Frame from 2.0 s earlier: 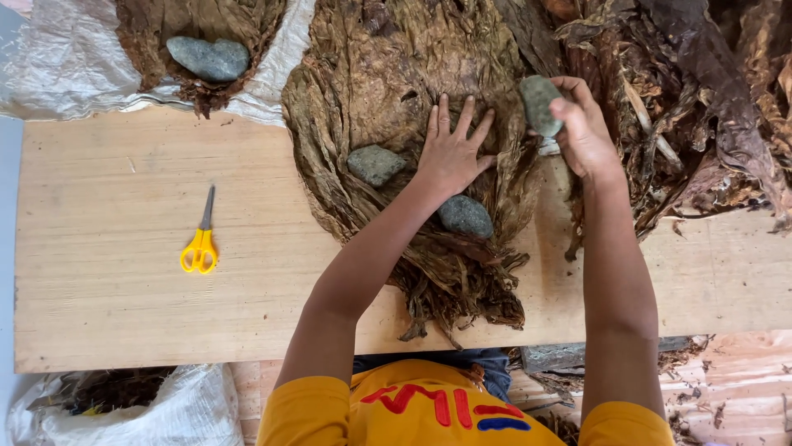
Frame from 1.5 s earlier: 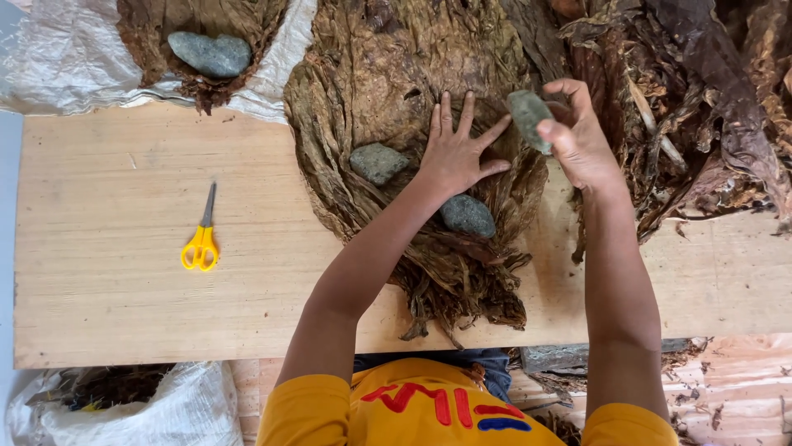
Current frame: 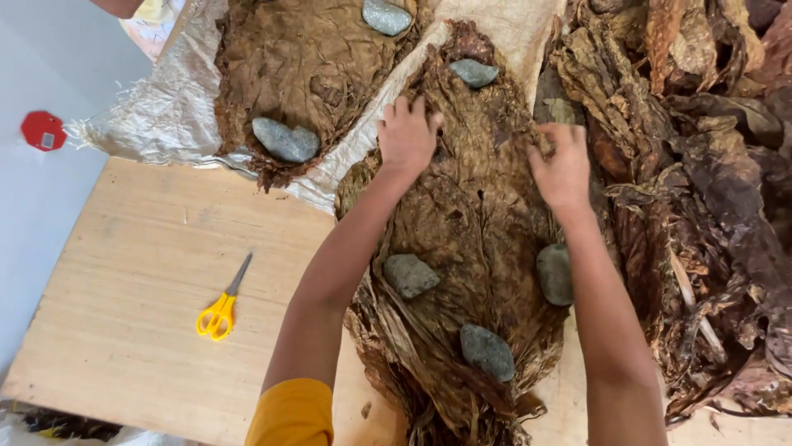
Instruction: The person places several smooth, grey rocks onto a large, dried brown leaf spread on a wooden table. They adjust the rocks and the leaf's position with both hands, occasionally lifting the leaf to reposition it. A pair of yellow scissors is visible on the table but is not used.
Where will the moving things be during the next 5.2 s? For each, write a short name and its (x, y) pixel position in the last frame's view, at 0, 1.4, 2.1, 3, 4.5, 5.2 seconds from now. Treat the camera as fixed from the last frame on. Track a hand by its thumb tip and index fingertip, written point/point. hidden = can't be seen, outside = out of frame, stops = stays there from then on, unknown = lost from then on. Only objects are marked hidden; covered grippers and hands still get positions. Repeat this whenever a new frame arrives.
blue-grey elongated rock: (473, 72) (473, 72) hidden (478, 69) (470, 43) (454, 125)
large dried brown leaf: (468, 235) (458, 215) (467, 218) (462, 234) (462, 234) (457, 226)
left hand: (441, 115)/(421, 105) (399, 120)/(400, 96) (456, 49)/(448, 29) (475, 82)/(478, 51) (466, 67)/(484, 25) (451, 126)/(476, 57)
right hand: (531, 148)/(541, 136) (452, 184)/(455, 139) (449, 188)/(456, 142) (488, 204)/(492, 194) (501, 214)/(497, 196) (448, 192)/(470, 138)

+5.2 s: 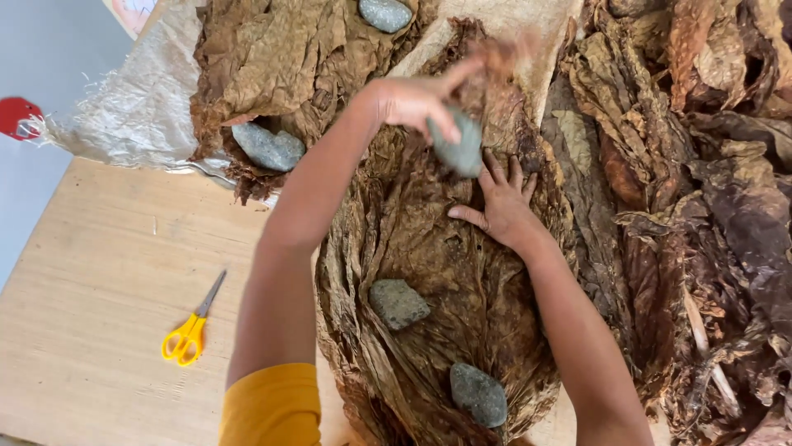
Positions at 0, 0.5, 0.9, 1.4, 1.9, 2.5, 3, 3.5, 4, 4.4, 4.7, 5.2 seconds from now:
greenish-grey oval rock: (550, 314) (550, 314) (550, 314) (550, 314) (550, 314) (550, 314) (561, 314) (606, 304) (560, 296) stops
blue-grey elongated rock: (457, 141) (448, 76) (460, 100) (461, 84) stops
left hand: (454, 143)/(485, 67) (441, 81)/(453, 47) (455, 100)/(465, 71) (451, 69)/(437, 53) (418, 200)/(414, 166) (412, 228)/(404, 192) (391, 271)/(370, 239) (378, 256)/(375, 241) (455, 270)/(438, 224) (488, 184)/(467, 144) (491, 146)/(456, 154) (475, 69)/(460, 67)
right hand: (447, 211)/(473, 152) (446, 206)/(471, 151) (447, 205)/(469, 151) (449, 206)/(470, 152) (455, 211)/(473, 162) (531, 250)/(543, 209) (545, 342)/(569, 286) (605, 311)/(635, 291) (553, 313)/(572, 282) (554, 311)/(571, 282) (553, 310)/(570, 280) (545, 319)/(567, 285)

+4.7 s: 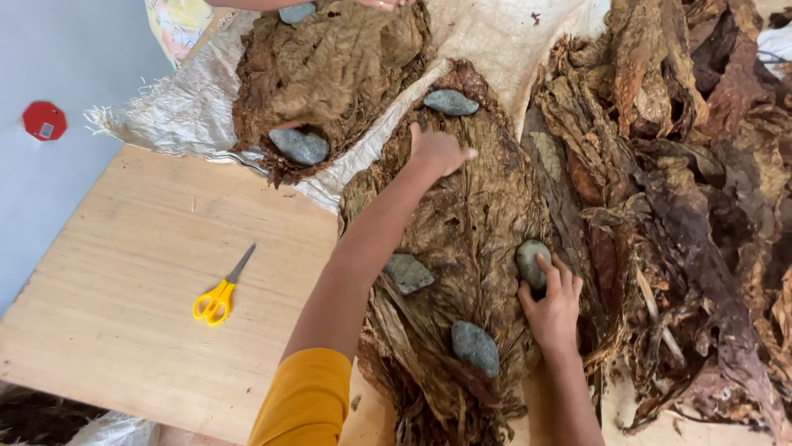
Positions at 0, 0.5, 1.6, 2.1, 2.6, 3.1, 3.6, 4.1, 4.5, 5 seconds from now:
left hand: (477, 150)/(448, 158) (463, 93)/(451, 93) (394, 195)/(390, 173) (428, 90)/(437, 83) (446, 85)/(445, 83) (450, 88)/(452, 81) (444, 77)/(458, 72) (433, 79)/(462, 74) (447, 65)/(459, 38) (449, 117)/(458, 97)
right hand: (528, 283)/(541, 256) (522, 293)/(539, 262) (527, 285)/(541, 256) (523, 293)/(542, 262) stops

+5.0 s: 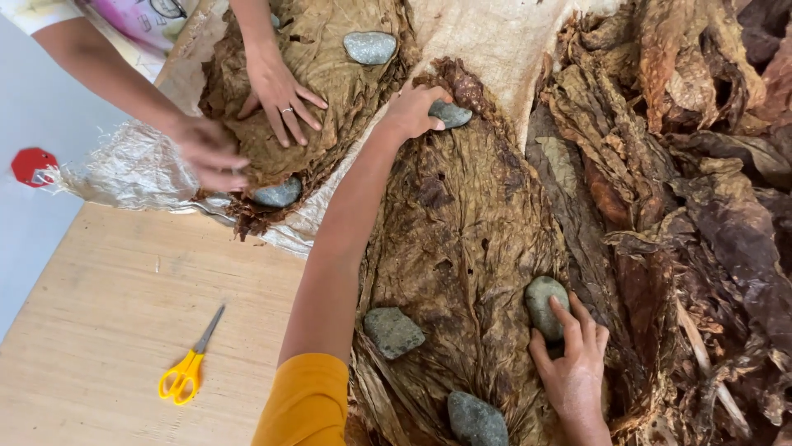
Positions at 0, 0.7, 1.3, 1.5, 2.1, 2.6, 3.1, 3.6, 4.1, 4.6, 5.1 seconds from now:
blue-grey elongated rock: (448, 115) (428, 114) (459, 115) (456, 118) (445, 127) (450, 122) (451, 116) (448, 91) (457, 106) (406, 108) (406, 108)
left hand: (441, 129)/(451, 104) (476, 117)/(472, 104) (468, 130)/(467, 113) (466, 139)/(467, 108) (453, 141)/(464, 115) (455, 124)/(467, 113) (447, 107)/(451, 96) (446, 106)/(450, 80) (456, 122)/(460, 92) (455, 116)/(485, 107) (471, 133)/(481, 126)

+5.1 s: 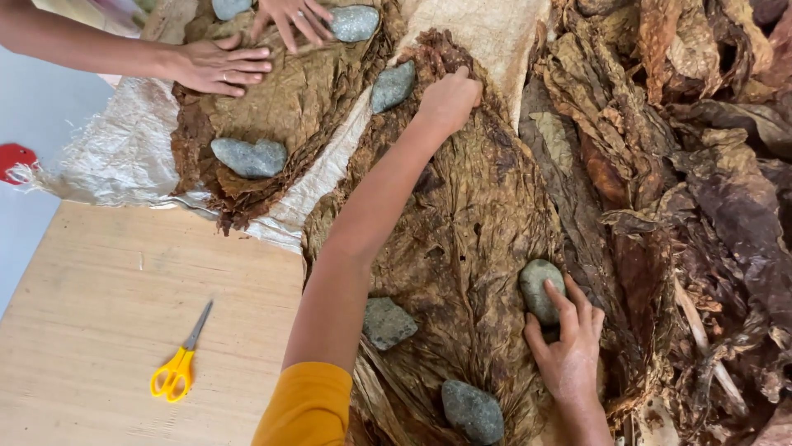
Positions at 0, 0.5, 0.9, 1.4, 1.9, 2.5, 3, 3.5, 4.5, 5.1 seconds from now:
blue-grey elongated rock: (392, 87) (392, 87) (397, 80) (403, 71) (405, 75) (440, 93) (449, 92) (441, 100) stops
left hand: (463, 112)/(473, 104) (491, 113)/(499, 90) (404, 90)/(406, 56) (414, 87)/(401, 69) (415, 94)/(410, 57) (439, 104)/(441, 81) (435, 100)/(448, 88) (507, 190)/(485, 144) (470, 213)/(434, 169) (523, 171)/(498, 131)

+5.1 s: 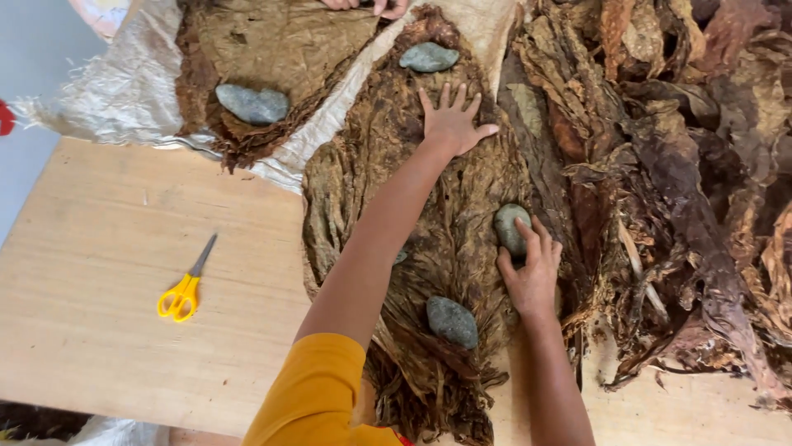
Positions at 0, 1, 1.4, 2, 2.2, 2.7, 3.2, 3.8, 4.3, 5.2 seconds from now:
grey angular rock: (401, 255) (401, 255) (401, 255) (378, 254) (382, 253) (382, 199) (377, 219) stops
large dried brown leaf: (426, 202) (426, 202) (428, 201) (431, 196) (435, 193) (437, 192) (431, 186) stops
left hand: (500, 127)/(479, 94) (404, 152)/(401, 121) (354, 200)/(346, 197) (365, 205)/(356, 205) (361, 202)/(347, 192) (342, 209)/(343, 198) (391, 184)/(390, 165) (403, 166)/(388, 140) (402, 289)/(410, 259) (391, 356)/(401, 345)
right hand: (504, 253)/(519, 222) (508, 253)/(521, 224) (508, 251)/(520, 226) (377, 277)/(374, 245) (378, 275)/(376, 240) (374, 222)/(381, 193) (437, 205)/(437, 183) (470, 209)/(485, 180) (493, 272)/(493, 264) (404, 432)/(424, 382)

